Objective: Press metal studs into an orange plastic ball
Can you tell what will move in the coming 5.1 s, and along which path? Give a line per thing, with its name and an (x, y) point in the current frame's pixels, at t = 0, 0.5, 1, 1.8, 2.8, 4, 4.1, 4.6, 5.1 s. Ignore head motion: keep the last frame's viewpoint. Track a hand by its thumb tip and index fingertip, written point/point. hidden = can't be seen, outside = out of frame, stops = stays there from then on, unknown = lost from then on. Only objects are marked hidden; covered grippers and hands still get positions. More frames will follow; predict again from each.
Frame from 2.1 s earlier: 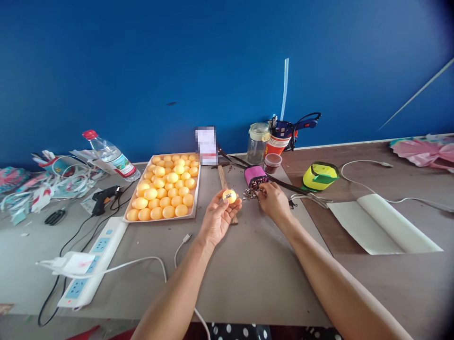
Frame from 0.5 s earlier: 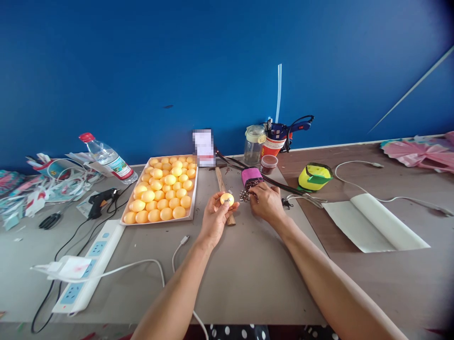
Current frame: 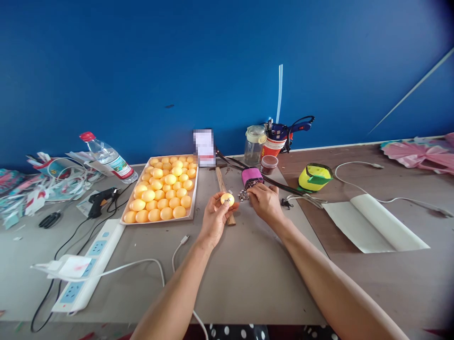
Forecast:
right hand: (250, 193)/(246, 195) (243, 197)/(242, 195) (239, 201)/(240, 202) (238, 202)/(240, 203) (238, 202)/(240, 203) (238, 203)/(239, 204) (238, 203)/(239, 204) (237, 203)/(239, 203) (234, 203)/(238, 199)

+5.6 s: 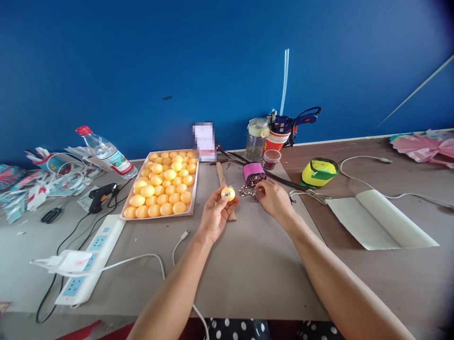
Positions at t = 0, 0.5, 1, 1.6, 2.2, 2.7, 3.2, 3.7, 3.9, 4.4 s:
small metal stud: hidden hidden hidden (248, 188) (240, 190) (236, 197) stops
right hand: (256, 192)/(254, 191) (259, 193)/(256, 193) (257, 192)/(254, 191) (251, 187)/(251, 189) (245, 194)/(243, 190) (238, 197)/(239, 199) (237, 198)/(238, 199) (238, 198)/(239, 200) stops

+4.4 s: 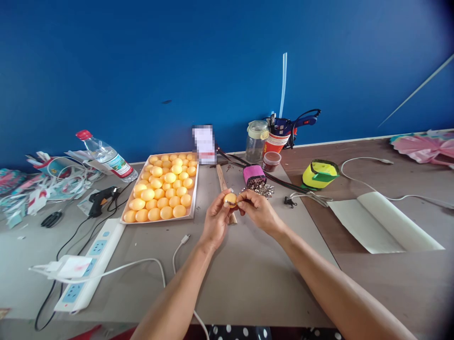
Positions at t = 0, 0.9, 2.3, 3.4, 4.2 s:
left hand: (229, 202)/(231, 192) (226, 199)/(229, 191) (230, 204)/(230, 198) (234, 209)/(234, 201) (233, 208)/(235, 200)
right hand: (240, 204)/(238, 205) (253, 191)/(251, 189) (253, 196)/(250, 196) stops

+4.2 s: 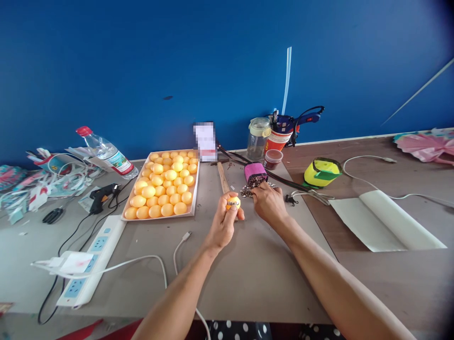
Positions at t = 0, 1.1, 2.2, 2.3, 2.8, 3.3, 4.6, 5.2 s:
left hand: (234, 205)/(236, 197) (231, 203)/(236, 198) (230, 203)/(230, 194) (228, 202)/(227, 191) (234, 202)/(228, 190) stops
right hand: (255, 195)/(252, 196) (257, 192)/(255, 195) (246, 191)/(248, 194) (247, 193)/(249, 192) (246, 192)/(245, 191) (241, 201)/(233, 197) (249, 193)/(250, 194) (242, 199)/(244, 199)

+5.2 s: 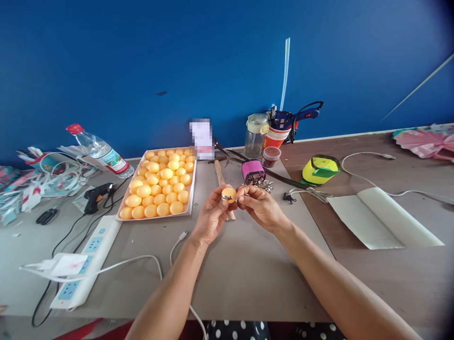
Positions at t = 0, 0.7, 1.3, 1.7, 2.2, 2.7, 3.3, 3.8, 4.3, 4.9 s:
right hand: (239, 198)/(241, 199) (237, 197)/(240, 199) (237, 198)/(239, 201) (236, 198)/(237, 201) (235, 199)/(239, 200) (234, 200)/(240, 201) (233, 199)/(237, 197) (233, 200)/(236, 198) (232, 201)/(236, 198) (233, 201)/(234, 192)

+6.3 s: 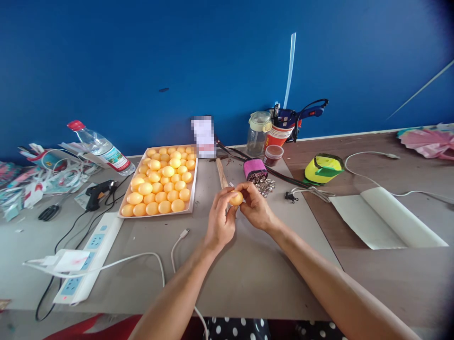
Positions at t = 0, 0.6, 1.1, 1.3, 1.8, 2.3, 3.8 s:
orange plastic ball: (236, 198) (228, 192) (219, 189) (218, 189) (220, 190) (222, 192) (230, 195)
small metal stud: hidden hidden (249, 211) (249, 211) (249, 211) hidden (247, 188)
left hand: (234, 206)/(239, 195) (230, 198)/(226, 187) (217, 190)/(216, 184) (217, 191)/(215, 185) (219, 191)/(218, 185) (223, 193)/(219, 188) (227, 195)/(229, 189)
right hand: (243, 208)/(237, 193) (247, 199)/(237, 185) (248, 192)/(242, 187) (251, 201)/(246, 203) (258, 213)/(255, 216) (254, 215)/(252, 218) (247, 189)/(251, 189)

